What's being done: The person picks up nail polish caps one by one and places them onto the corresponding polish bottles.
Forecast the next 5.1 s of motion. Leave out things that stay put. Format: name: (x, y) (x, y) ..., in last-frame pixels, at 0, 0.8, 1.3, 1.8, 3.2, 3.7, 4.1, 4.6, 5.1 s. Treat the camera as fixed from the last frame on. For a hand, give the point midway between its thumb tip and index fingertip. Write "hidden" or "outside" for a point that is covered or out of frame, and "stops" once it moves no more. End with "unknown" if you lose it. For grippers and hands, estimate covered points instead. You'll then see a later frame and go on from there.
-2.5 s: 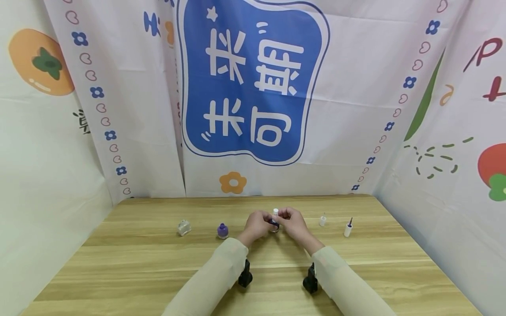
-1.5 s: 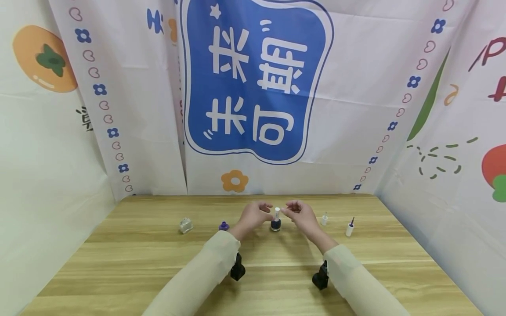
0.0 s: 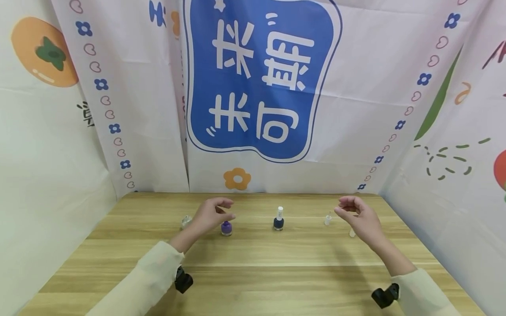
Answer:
white cap with purple brush: (352, 233) (352, 233) (352, 233) (354, 230) (354, 231) (358, 228) (355, 223) (345, 222) (336, 221)
left hand: (228, 210) (219, 224) (220, 229) (222, 230) (222, 229) (221, 229) (223, 227) (223, 230) (224, 231)
right hand: (330, 205) (358, 216) (356, 225) (350, 229) (346, 232) (350, 231) (347, 226) (336, 225) (326, 223)

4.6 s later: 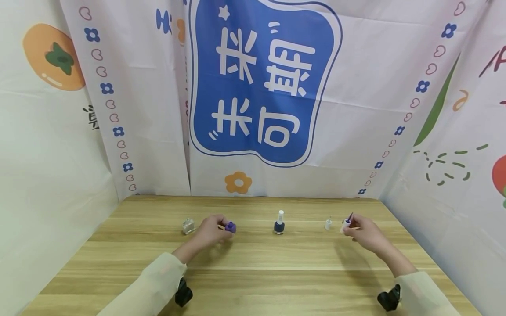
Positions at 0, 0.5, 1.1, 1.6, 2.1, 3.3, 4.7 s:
purple nail polish bottle: (231, 227) (231, 228) (236, 232) (240, 234) (244, 235) (254, 240) (258, 245)
white cap with purple brush: (345, 226) (336, 225) (327, 224) (316, 225) (303, 226) (286, 231) (279, 235)
left hand: (224, 232) (225, 234) (230, 237) (235, 237) (239, 239) (249, 243) (254, 248)
right hand: (337, 228) (327, 227) (317, 227) (306, 228) (294, 229) (277, 234) (270, 238)

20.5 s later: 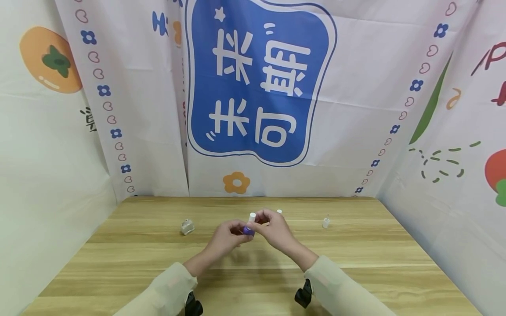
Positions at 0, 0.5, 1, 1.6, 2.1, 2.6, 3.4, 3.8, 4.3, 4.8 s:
purple nail polish bottle: (248, 232) (244, 229) (241, 228) (239, 229) stops
white cap with purple brush: (251, 219) (247, 217) (243, 217) (241, 216) (239, 218) stops
left hand: (245, 232) (240, 230) (237, 228) (235, 229) (234, 230) (233, 231) (234, 230) (233, 231) (232, 227) (229, 220)
right hand: (243, 222) (238, 220) (235, 218) (233, 219) (232, 220) (231, 220) (229, 221) (229, 221) (231, 217) (245, 207)

